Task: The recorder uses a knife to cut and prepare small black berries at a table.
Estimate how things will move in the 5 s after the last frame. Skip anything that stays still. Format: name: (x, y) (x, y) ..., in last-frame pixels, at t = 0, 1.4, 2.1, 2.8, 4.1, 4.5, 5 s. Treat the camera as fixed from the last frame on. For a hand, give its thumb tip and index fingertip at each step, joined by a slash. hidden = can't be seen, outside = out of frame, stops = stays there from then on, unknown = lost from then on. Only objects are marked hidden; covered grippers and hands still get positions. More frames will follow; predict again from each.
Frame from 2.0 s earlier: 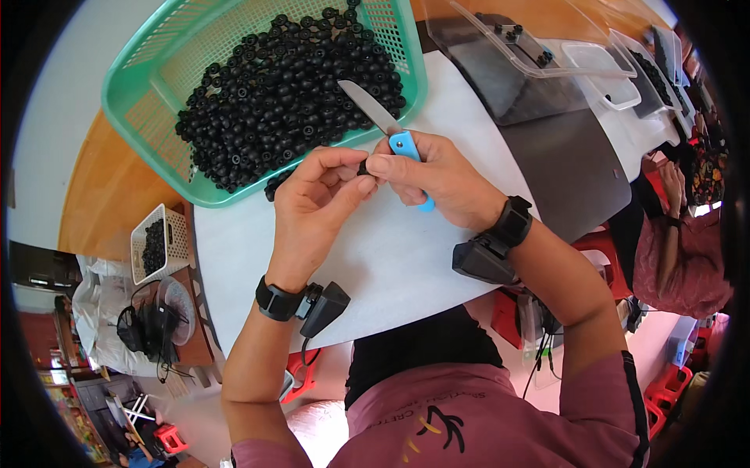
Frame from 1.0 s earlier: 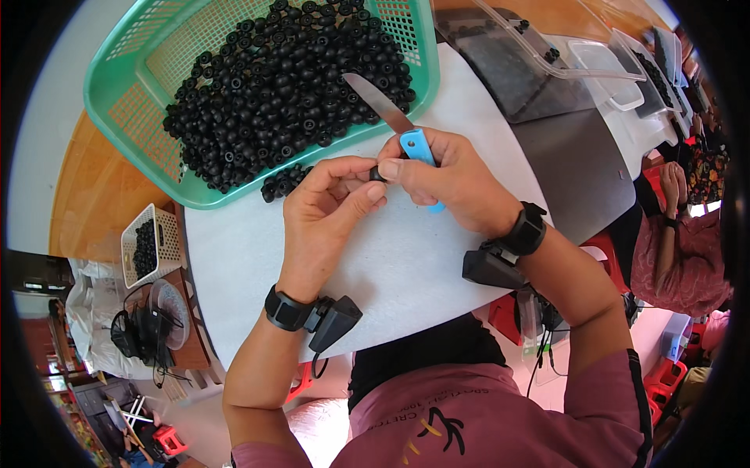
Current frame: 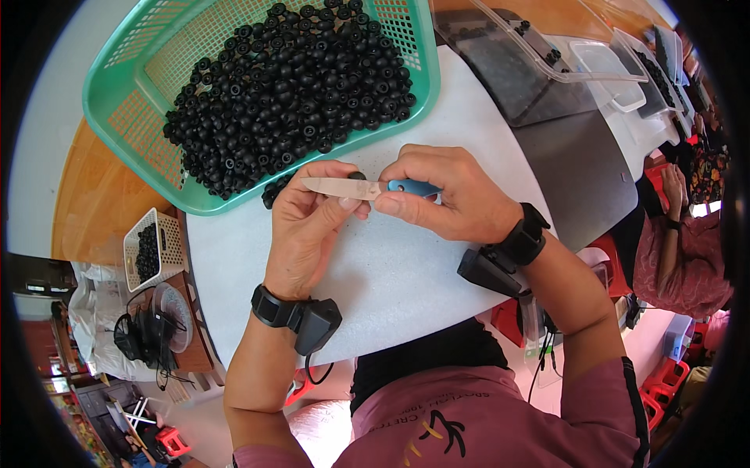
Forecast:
knife with blue handle: (377, 188) (376, 193) (384, 161) (386, 156) (420, 124) (422, 119) (402, 140)
small black berry: (356, 179) (355, 181) (366, 182) (371, 187) hidden hidden hidden
small black berry: hidden hidden hidden hidden hidden (267, 200) (304, 194)
left hand: (348, 194)/(351, 168) (348, 196)/(352, 170) (362, 196)/(365, 172) (370, 200)/(372, 176) (243, 171)/(246, 160) (271, 213)/(265, 194) (298, 207)/(297, 180)
right hand: (387, 206)/(390, 189) (389, 210)/(389, 191) (382, 189)/(385, 187) (383, 183)/(389, 194) (401, 131)/(403, 157) (408, 128)/(409, 153) (390, 167)/(395, 176)

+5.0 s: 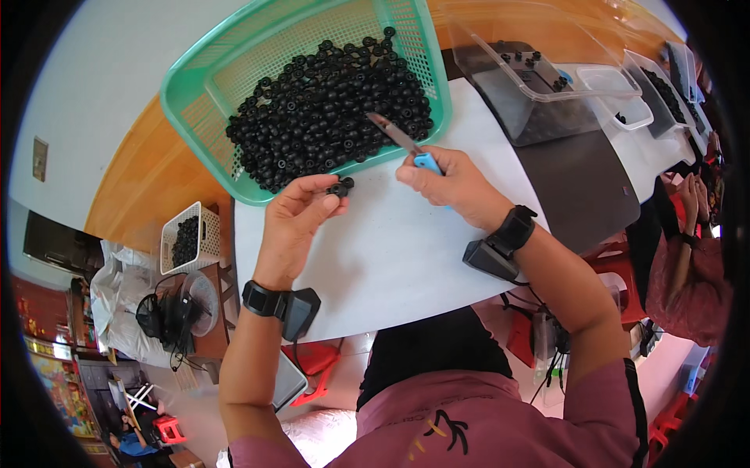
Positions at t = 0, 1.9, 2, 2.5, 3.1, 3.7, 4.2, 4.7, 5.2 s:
knife with blue handle: (415, 152) (400, 184) (400, 184) (399, 187) (408, 163) (405, 167) (397, 186) stops
small black berry: (339, 191) (386, 175) (386, 175) (385, 177) (393, 182) (393, 179) (382, 174) stops
left hand: (333, 200)/(334, 179) (381, 186)/(384, 168) (381, 186)/(384, 168) (381, 188)/(382, 168) (394, 197)/(389, 175) (389, 188)/(392, 172) (377, 184)/(379, 166) stops
right hand: (405, 171)/(410, 181) (408, 198)/(410, 183) unknown

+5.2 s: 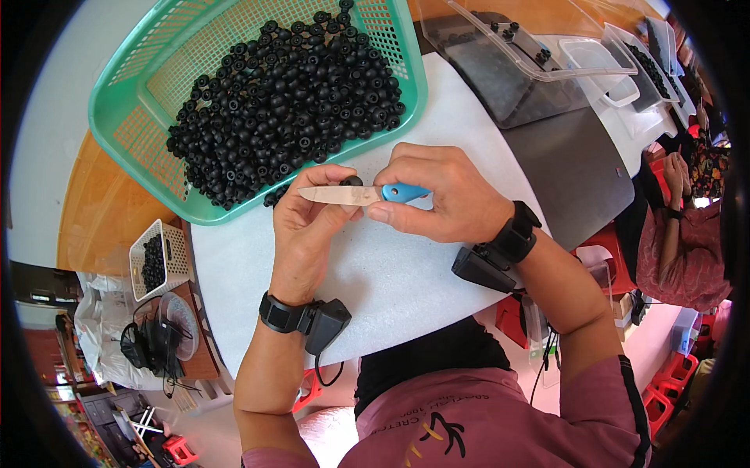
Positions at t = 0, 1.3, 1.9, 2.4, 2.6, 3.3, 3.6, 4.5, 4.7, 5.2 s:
knife with blue handle: (371, 194) (380, 161) (368, 191) (369, 191) (369, 191) (378, 155) (378, 158) (406, 125) (409, 124) (398, 141)
small black berry: (352, 183) (365, 192) (356, 177) (351, 179) (351, 179) (356, 184) (361, 185) (422, 146) hidden hidden
left hand: (350, 199)/(349, 173) (367, 209)/(363, 183) (349, 191)/(351, 164) (347, 195)/(348, 170) (346, 195)/(347, 168) (353, 197)/(355, 174) (361, 200)/(360, 174) (427, 161)/(421, 135) (515, 19)/outside (256, 181)/(259, 170)
right hand: (383, 212)/(387, 192) (377, 197)/(379, 195) (379, 208)/(385, 191) (380, 207)/(387, 187) (379, 207)/(387, 190) (382, 175)/(392, 168) (375, 191)/(377, 189) (397, 130)/(396, 167) (395, 126)/(396, 161) (381, 148)/(386, 173)

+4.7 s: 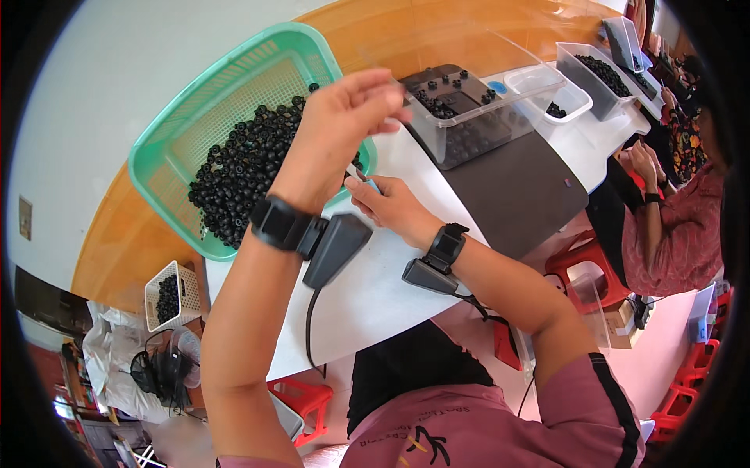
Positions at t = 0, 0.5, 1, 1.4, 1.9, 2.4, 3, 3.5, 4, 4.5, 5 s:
knife with blue handle: (362, 178) (355, 191) (356, 190) (356, 190) (345, 201) (347, 193) (341, 223) (338, 229) (338, 231) (339, 233) (341, 215)
small black berry: hidden hidden hidden (270, 250) (320, 236) (335, 222) (322, 219) (323, 223) (322, 224) (321, 227) (331, 229)
left hand: (396, 95)/(394, 76) (258, 225)/(261, 217) (265, 258)/(264, 245) (272, 258)/(267, 249) (322, 245)/(319, 230) (337, 233)/(335, 215) (319, 232)/(323, 215) (315, 233)/(321, 217) (315, 234)/(319, 218) (320, 242)/(323, 223) (330, 239)/(329, 222)
right hand: (350, 181)/(357, 206) (341, 197)/(350, 216) (345, 196)/(355, 215) (346, 196)/(353, 216) (337, 217)/(346, 223) (337, 214)/(346, 219) (344, 231)/(350, 224) (344, 240)/(351, 227) (344, 242)/(349, 229) (341, 243)/(351, 228) (338, 235)/(346, 232)

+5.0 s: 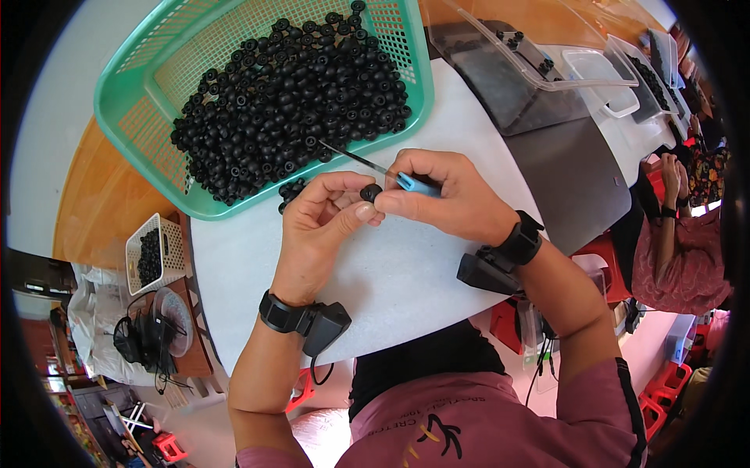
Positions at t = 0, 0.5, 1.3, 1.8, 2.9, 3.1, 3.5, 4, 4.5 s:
knife with blue handle: (389, 174) (384, 174) (375, 196) (375, 197) (384, 172) (385, 166) (383, 174) (399, 136) (407, 128)
small black berry: (370, 193) (370, 194) (356, 184) (356, 184) (369, 195) (367, 195) (368, 196) (383, 189) hidden
left hand: (368, 206)/(366, 182) (366, 208)/(368, 182) (349, 199)/(351, 175) (350, 203)/(351, 178) (366, 207)/(368, 184) (360, 207)/(367, 186) (365, 209)/(369, 187) (388, 200)/(387, 174) (454, 38)/(439, 30)
right hand: (386, 204)/(391, 198) (384, 202)/(387, 202) (381, 215)/(390, 196) (382, 208)/(391, 191) (385, 198)/(389, 201) (387, 195)/(388, 195) (381, 204)/(388, 200) (391, 152)/(390, 166) (398, 145)/(404, 163)

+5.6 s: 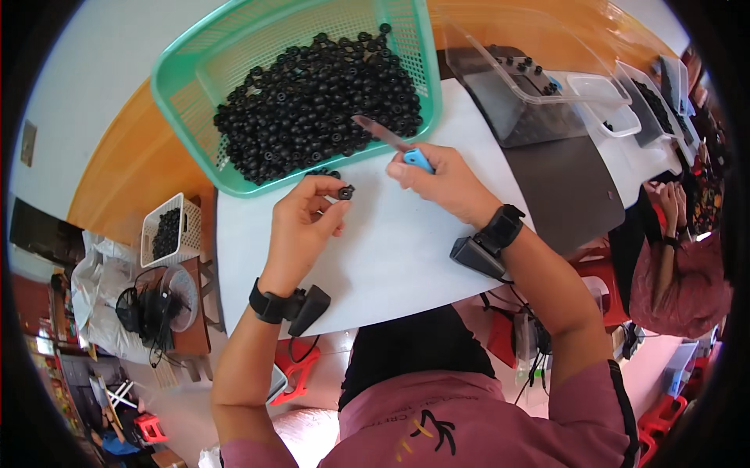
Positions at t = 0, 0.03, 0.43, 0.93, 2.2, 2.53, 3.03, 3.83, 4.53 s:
knife with blue handle: (402, 149) (401, 149) (411, 138) (408, 148) (387, 182) (386, 186) (403, 148) (404, 150) hidden
small black berry: (346, 193) (355, 191) (385, 164) (386, 172) (371, 170) (369, 173) (373, 177) (382, 178) hidden
left hand: (345, 207)/(341, 189) (355, 205)/(351, 186) (385, 180)/(383, 159) (389, 186)/(389, 163) (371, 185)/(366, 161) (367, 185)/(364, 162) (372, 188)/(373, 168) (376, 186)/(383, 173) (518, 45)/(496, 29)
right hand: (394, 169)/(395, 173) (393, 171)/(393, 174) (400, 159)/(395, 164) (396, 164)/(394, 176) (392, 198)/(398, 184) (391, 203)/(395, 190) (398, 167)/(405, 166) (397, 165)/(396, 174) (425, 135)/(409, 148)

